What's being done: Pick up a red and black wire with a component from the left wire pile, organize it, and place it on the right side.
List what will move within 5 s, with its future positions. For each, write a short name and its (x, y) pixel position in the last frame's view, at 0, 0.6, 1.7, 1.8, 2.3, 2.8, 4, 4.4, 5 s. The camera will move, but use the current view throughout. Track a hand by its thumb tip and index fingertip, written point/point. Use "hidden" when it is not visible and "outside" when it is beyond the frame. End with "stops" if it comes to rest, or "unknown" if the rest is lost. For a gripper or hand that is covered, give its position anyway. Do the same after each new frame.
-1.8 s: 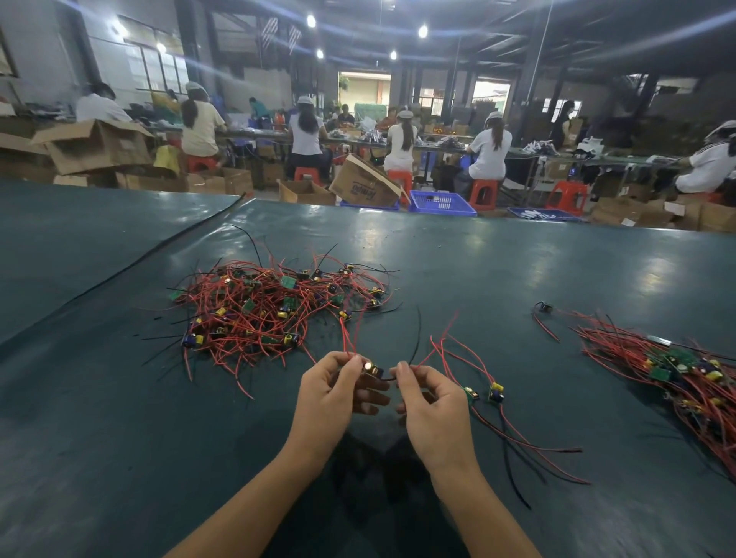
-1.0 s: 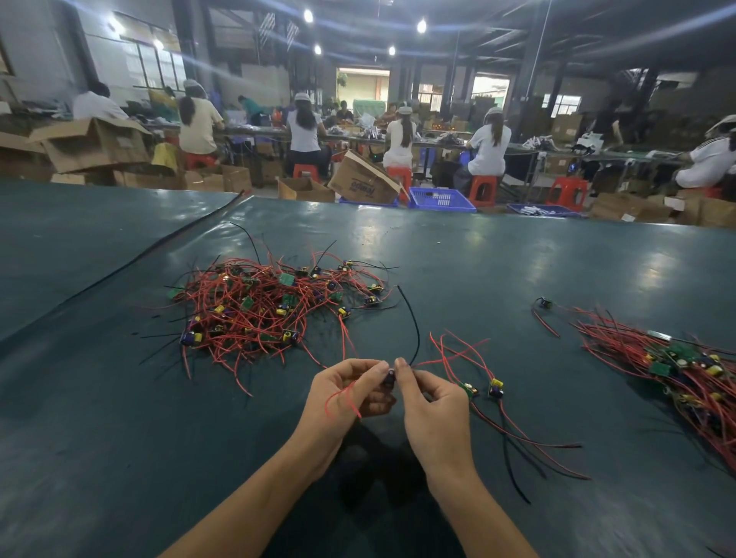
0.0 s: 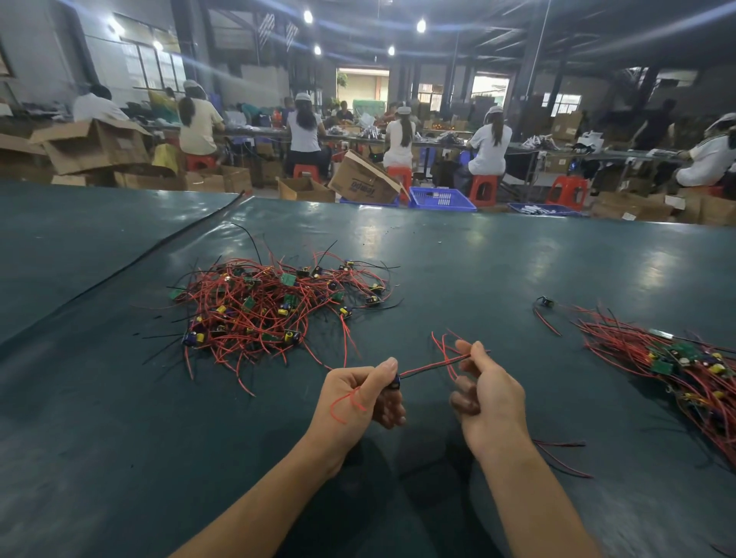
small circuit board with red and black wires: (393, 381) (392, 372) (344, 347) (335, 345) (380, 390) (402, 362) (382, 374) (382, 385) (366, 372)
left hand: (397, 362)/(400, 398) (397, 361)/(392, 401) (344, 334)/(365, 356) (331, 329)/(353, 359) (389, 360)/(377, 400) (403, 388)/(405, 399) (386, 360)/(387, 404) (398, 364)/(385, 414) (386, 357)/(389, 399)
right hand: (470, 344)/(454, 346) (390, 361)/(377, 379) (487, 334)/(442, 340) (481, 335)/(427, 345) (375, 370)/(369, 396) (404, 354)/(401, 363) (396, 354)/(388, 371) (405, 353)/(394, 363) (409, 350)/(397, 375)

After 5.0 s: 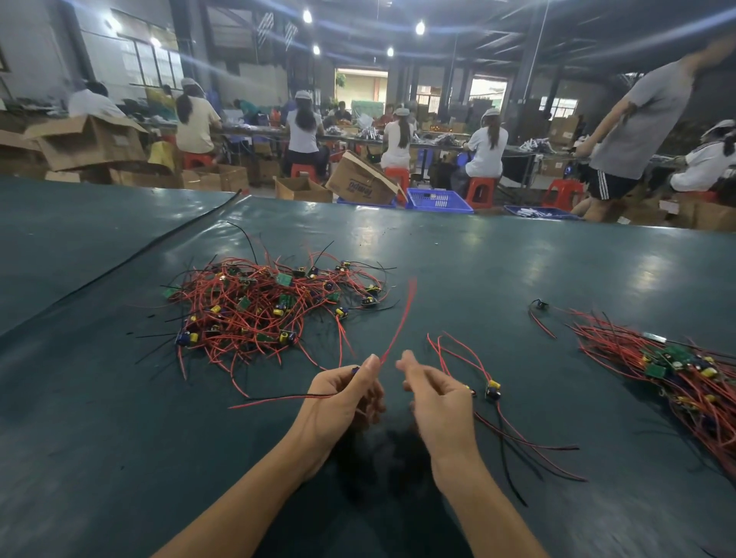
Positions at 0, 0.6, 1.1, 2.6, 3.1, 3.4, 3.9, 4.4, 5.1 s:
small circuit board with red and black wires: (361, 374) (454, 365) (460, 381) hidden hidden hidden hidden hidden (446, 396)
small circuit board with red and black wires: (339, 313) (339, 313) (339, 313) (415, 347) (354, 366) (330, 348) (384, 372) (382, 378) (371, 383)
left hand: (381, 359)/(384, 401) (399, 394)/(393, 410) (362, 387)/(356, 356) (393, 393)/(397, 414) (349, 342)/(368, 354) (324, 341)/(338, 331) (375, 370)/(384, 352) (397, 363)/(402, 398) (386, 366)/(389, 406)
right hand: (404, 351)/(392, 377) (465, 351)/(454, 356) (446, 363)/(456, 367) (412, 364)/(408, 352) (380, 376)/(364, 366) (398, 366)/(402, 347) (394, 353)/(379, 359) (393, 355)/(375, 372) (447, 338)/(431, 373)

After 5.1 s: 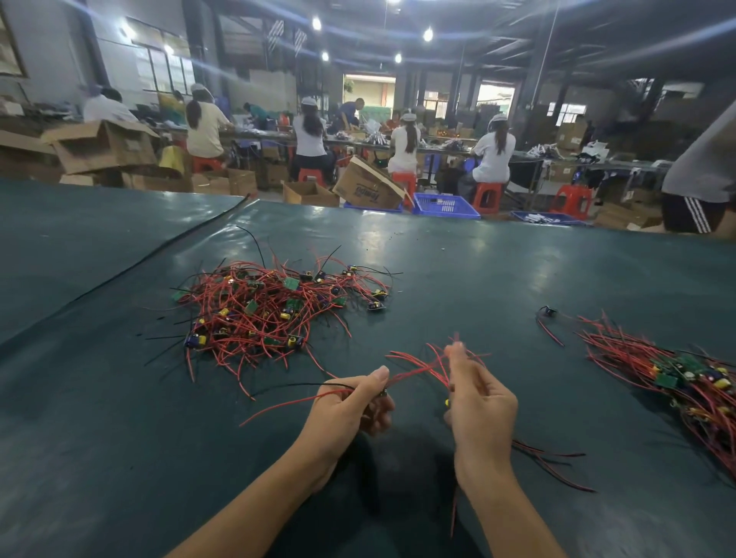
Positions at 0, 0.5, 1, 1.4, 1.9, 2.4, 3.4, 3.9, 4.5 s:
small circuit board with red and black wires: (377, 389) (389, 385) (385, 388) (338, 352) (375, 396) (395, 378) (374, 383) (372, 389) (382, 393)
left hand: (392, 372)/(395, 412) (404, 373)/(406, 406) (397, 374)/(400, 408) (335, 337)/(352, 367) (386, 366)/(381, 411) (401, 389)/(405, 414) (380, 367)/(379, 418) (387, 366)/(381, 421) (400, 371)/(393, 422)
right hand: (453, 345)/(437, 379) (400, 364)/(388, 390) (466, 345)/(459, 354) (458, 338)/(432, 332) (379, 369)/(366, 391) (404, 357)/(392, 371) (390, 366)/(379, 385) (456, 353)/(451, 360) (403, 360)/(388, 376)

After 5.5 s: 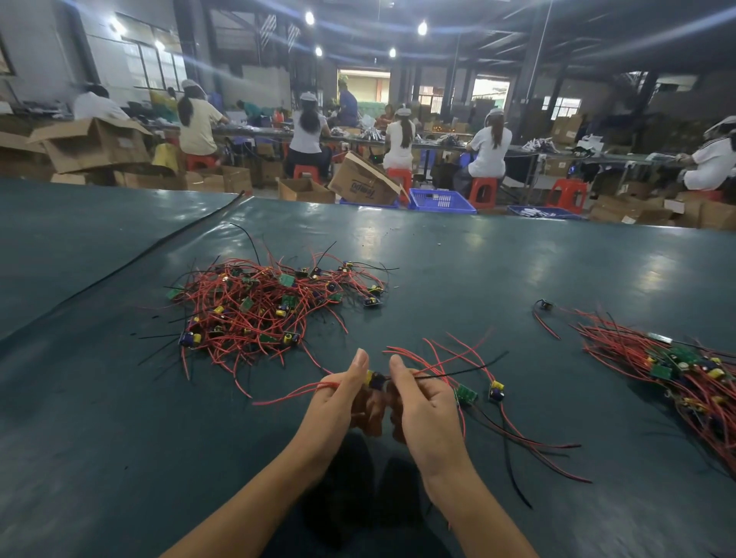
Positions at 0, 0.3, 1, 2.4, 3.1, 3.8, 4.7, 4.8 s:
small circuit board with red and black wires: (376, 380) (435, 348) (466, 389) stops
small circuit board with red and black wires: hidden hidden (291, 303) (357, 322) (384, 395) (378, 378) (375, 378) (369, 372)
left hand: (367, 354)/(387, 407) (353, 346)/(385, 381) (300, 318)/(293, 295) (354, 324)/(354, 323) (380, 382)/(358, 405) (374, 361)/(380, 399) (374, 368)/(377, 399) (364, 365)/(371, 384)
right hand: (392, 352)/(370, 400) (454, 348)/(419, 361) (422, 358)/(412, 360) (397, 368)/(392, 368) (390, 374)/(385, 383) (406, 367)/(392, 366) (417, 353)/(403, 355) (435, 351)/(421, 356)

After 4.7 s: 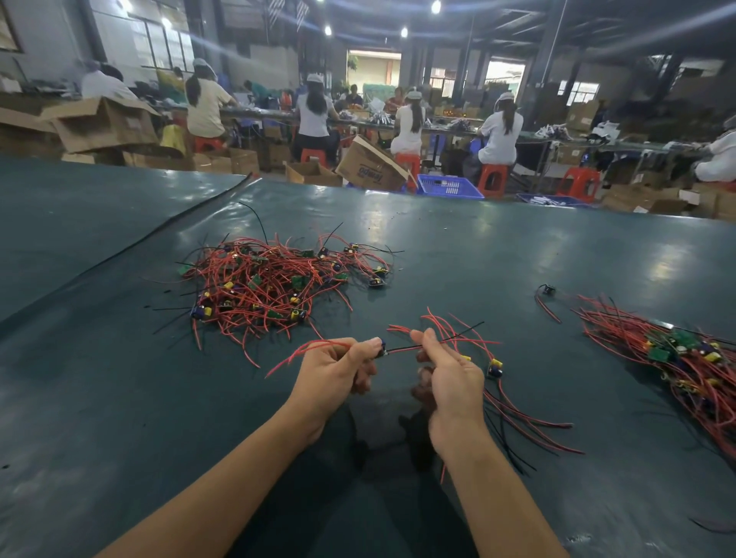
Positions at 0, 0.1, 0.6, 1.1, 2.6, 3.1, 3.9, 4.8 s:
small circuit board with red and black wires: (378, 350) (373, 344) (380, 345) (376, 348) (396, 354) (388, 350) (374, 342) (396, 355)
left hand: (377, 341)/(379, 369) (368, 337)/(374, 355) (384, 338)/(378, 370) (383, 346)/(368, 375) (384, 367)/(393, 379) (384, 332)/(405, 376) (374, 328)/(385, 364) (393, 344)/(398, 379)
right hand: (419, 328)/(406, 329) (437, 327)/(422, 331) (386, 335)/(373, 361) (439, 329)/(424, 336) (400, 336)/(387, 347) (402, 338)/(391, 351) (462, 327)/(455, 341) (459, 328)/(456, 341)

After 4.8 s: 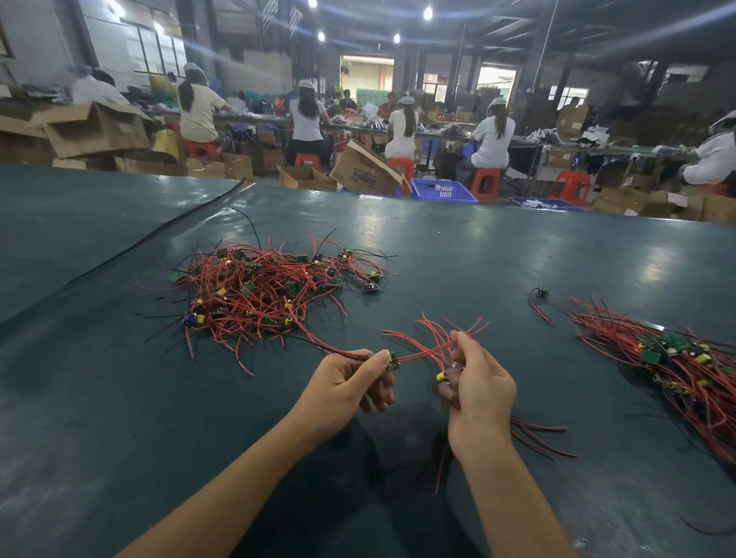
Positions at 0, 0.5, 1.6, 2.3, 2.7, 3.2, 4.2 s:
small circuit board with red and black wires: (391, 362) (424, 351) (423, 380) hidden hidden hidden hidden
small circuit board with red and black wires: (290, 321) (290, 321) (290, 321) (293, 331) (369, 381) (350, 354) (363, 351)
left hand: (387, 351)/(393, 386) (397, 389)/(389, 387) (327, 363)/(331, 360) (339, 346)/(338, 345) (391, 373)/(395, 363) (355, 337)/(366, 384) (362, 327)/(361, 355)
right hand: (454, 334)/(450, 347) (434, 336)/(421, 339) (390, 362)/(396, 340) (383, 369)/(386, 349) (378, 387)/(368, 365) (409, 345)/(402, 349) (375, 365)/(371, 355)

